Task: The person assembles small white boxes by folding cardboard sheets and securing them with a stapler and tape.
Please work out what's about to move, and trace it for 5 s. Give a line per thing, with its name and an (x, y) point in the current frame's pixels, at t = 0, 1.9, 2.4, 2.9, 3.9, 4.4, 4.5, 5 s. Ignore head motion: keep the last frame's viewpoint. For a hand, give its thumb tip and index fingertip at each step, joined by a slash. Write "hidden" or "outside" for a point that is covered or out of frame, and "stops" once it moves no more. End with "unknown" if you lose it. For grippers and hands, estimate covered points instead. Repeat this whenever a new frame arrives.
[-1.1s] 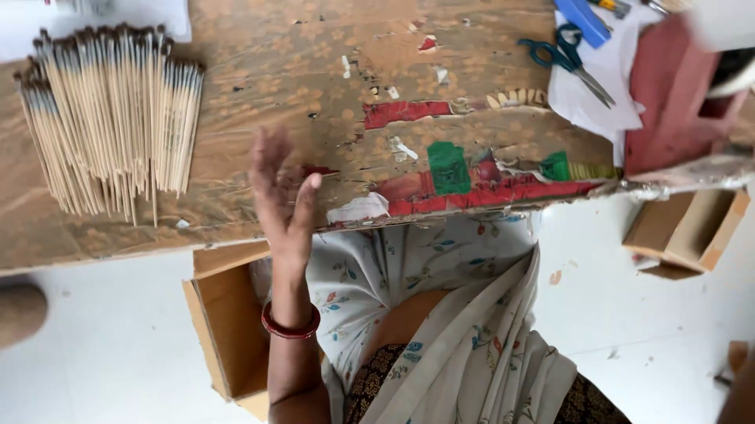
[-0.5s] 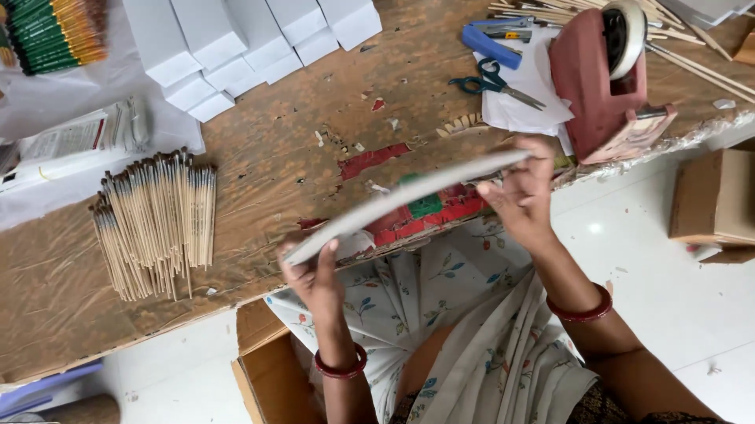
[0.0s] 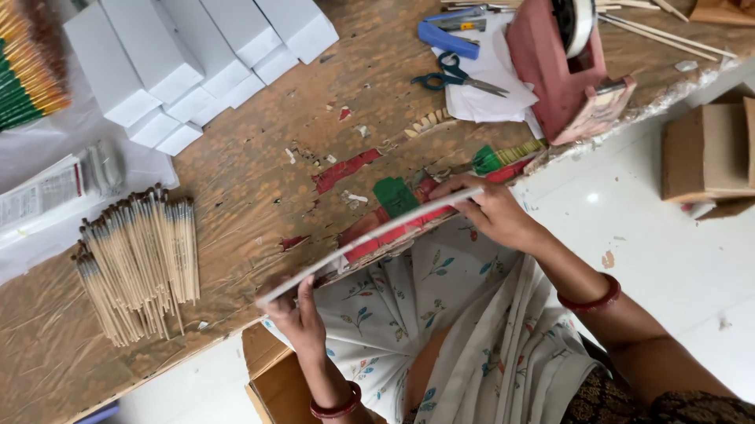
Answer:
stack of flat cardboard box blanks: (372, 239) (385, 202) (356, 209) (346, 206) (338, 255) (367, 196) (370, 199) (361, 198)
right hand: (451, 203)/(441, 192) (421, 304)/(410, 281) (407, 316)/(386, 294) (360, 274)/(348, 262) (415, 324)/(404, 299) (415, 230)/(403, 205) (416, 228)/(421, 205) (399, 224)/(422, 198)

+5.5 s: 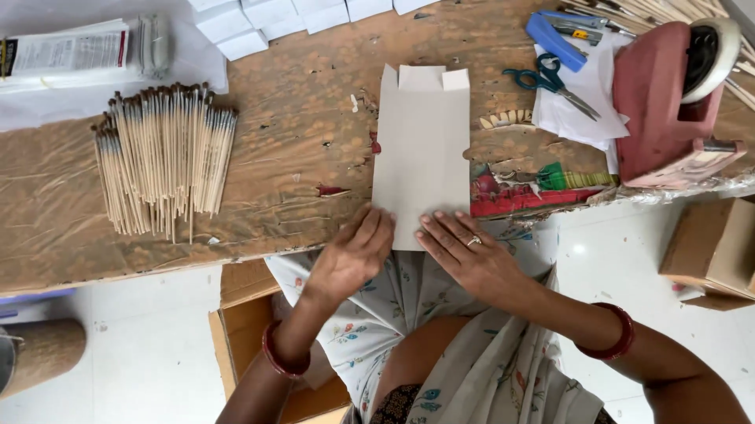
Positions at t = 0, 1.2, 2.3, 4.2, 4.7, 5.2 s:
stack of flat cardboard box blanks: (422, 159) (384, 183) (431, 267) (458, 278) (372, 279) (372, 279)
white cardboard box tray: hidden hidden hidden (528, 312) (516, 275) (529, 267)
left hand: (374, 236)/(389, 209) (359, 233)/(370, 219) (415, 245)/(418, 237) (499, 245)/(524, 237) (538, 278)/(534, 247) (515, 246)/(512, 223)
right hand: (447, 257)/(421, 232) (434, 292)/(439, 281) (624, 179)/(624, 156) (535, 304)/(539, 298) unknown

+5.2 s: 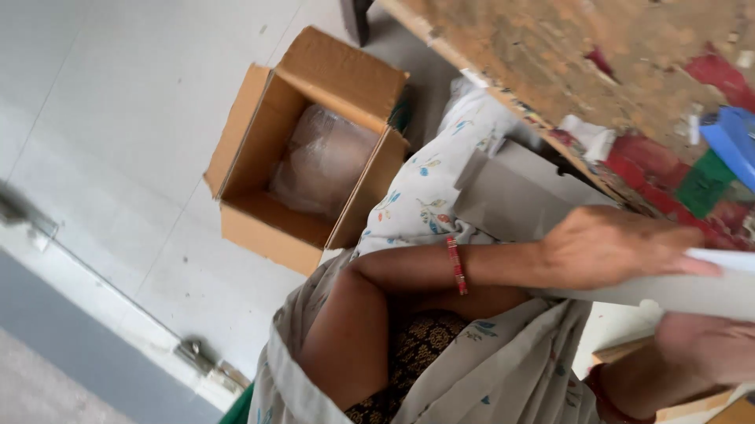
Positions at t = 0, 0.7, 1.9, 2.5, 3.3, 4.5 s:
blue stapler: (734, 144) (734, 144) (734, 144) (682, 136) outside (713, 269)
white cardboard box tray: (678, 289) (610, 203) (609, 230) (626, 236) (643, 247) (601, 236)
left hand: (691, 261)/(691, 232) (615, 214)/(619, 138) (613, 223)/(636, 212) (610, 244)/(639, 233) (625, 258)/(650, 246) (590, 263)/(600, 207)
right hand: outside (644, 215)/(684, 161) (639, 229)/(648, 193) (633, 169)/(656, 129) (642, 286)/(703, 255) (617, 257)/(668, 223)

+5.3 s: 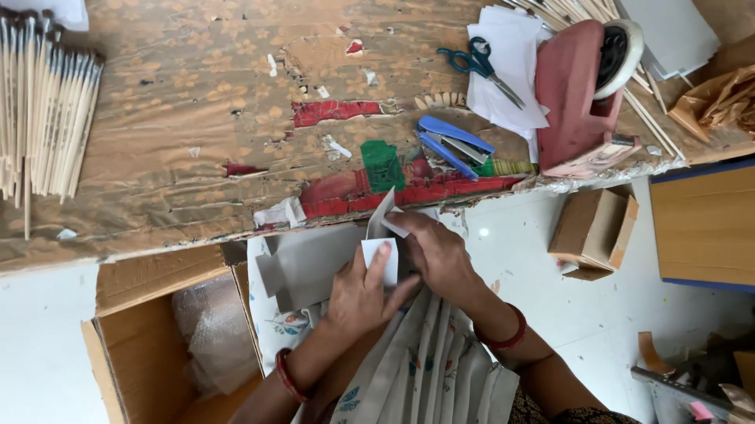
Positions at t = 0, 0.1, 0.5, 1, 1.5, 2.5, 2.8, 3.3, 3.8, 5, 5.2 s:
blue stapler: (454, 146) (454, 146) (454, 146) (454, 146) (483, 261) (457, 273) (459, 278) (460, 140) stops
white cardboard box tray: (382, 241) (386, 236) (395, 242) (398, 245) (423, 239) (415, 245) (410, 255) (233, 39) stops
white cardboard box tray: hidden hidden hidden hidden hidden hidden hidden hidden hidden (447, 261) (398, 258)
left hand: (411, 278)/(385, 239) (410, 269)/(380, 228) (400, 260)/(394, 250) (390, 248)/(393, 237) (404, 255)/(404, 243) (405, 281)/(398, 226) (406, 284)/(400, 226) (213, 199)/(120, 203) (340, 253)/(334, 229) unknown
right hand: (407, 231)/(399, 208) (407, 233)/(398, 214) (413, 235)/(413, 203) (450, 174)/(470, 130) (431, 261)/(455, 235) (403, 262)/(419, 241) (403, 265)/(419, 243) (437, 193)/(437, 180) (364, 239)/(357, 227) (489, 248)/(463, 212) (502, 240)/(460, 191)

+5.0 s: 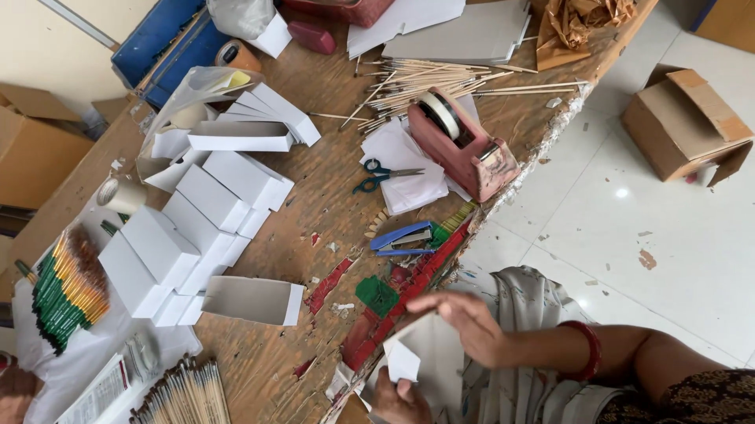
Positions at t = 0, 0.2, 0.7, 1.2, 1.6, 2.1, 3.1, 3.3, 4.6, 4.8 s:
blue stapler: (402, 239) (402, 239) (402, 239) (402, 239) (402, 239) (385, 247) (453, 329) (454, 344) (381, 281) (381, 281)
white cardboard box tray: (422, 359) (412, 369) (393, 360) (425, 349) (431, 346) (438, 330) (446, 320) (451, 315) (440, 348) (444, 355)
right hand: (441, 326)/(409, 314) (427, 326)/(388, 310) (409, 351)/(381, 325) (408, 325)/(392, 319) (418, 329)/(399, 320) (403, 263)/(393, 244) (424, 343)/(413, 317) (422, 358)/(416, 336) (427, 349)/(411, 343) (433, 339)/(416, 338)

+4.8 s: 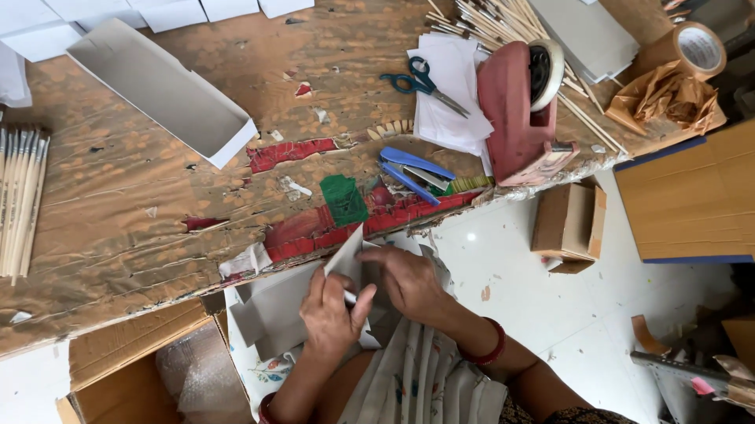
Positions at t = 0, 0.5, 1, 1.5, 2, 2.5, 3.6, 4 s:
blue stapler: (416, 174) (416, 174) (486, 190) (424, 277) (433, 272) (427, 284) (435, 180) (435, 180)
white cardboard box tray: (352, 280) (372, 262) (382, 259) (382, 269) (378, 265) (379, 262) (315, 87) (315, 87)
left hand: (372, 289)/(351, 282) (366, 268)/(367, 261) (370, 283)/(368, 264) (371, 279)/(369, 268) (371, 300)/(362, 254) (378, 295)/(362, 248) (327, 297)/(327, 271) (312, 294)/(311, 269)
right hand: (382, 264)/(369, 252) (399, 250)/(390, 225) (451, 226)/(447, 183) (383, 259)/(398, 242) (387, 260)/(408, 241) (372, 281)/(388, 258) (342, 268)/(337, 257) (397, 320)/(403, 315)

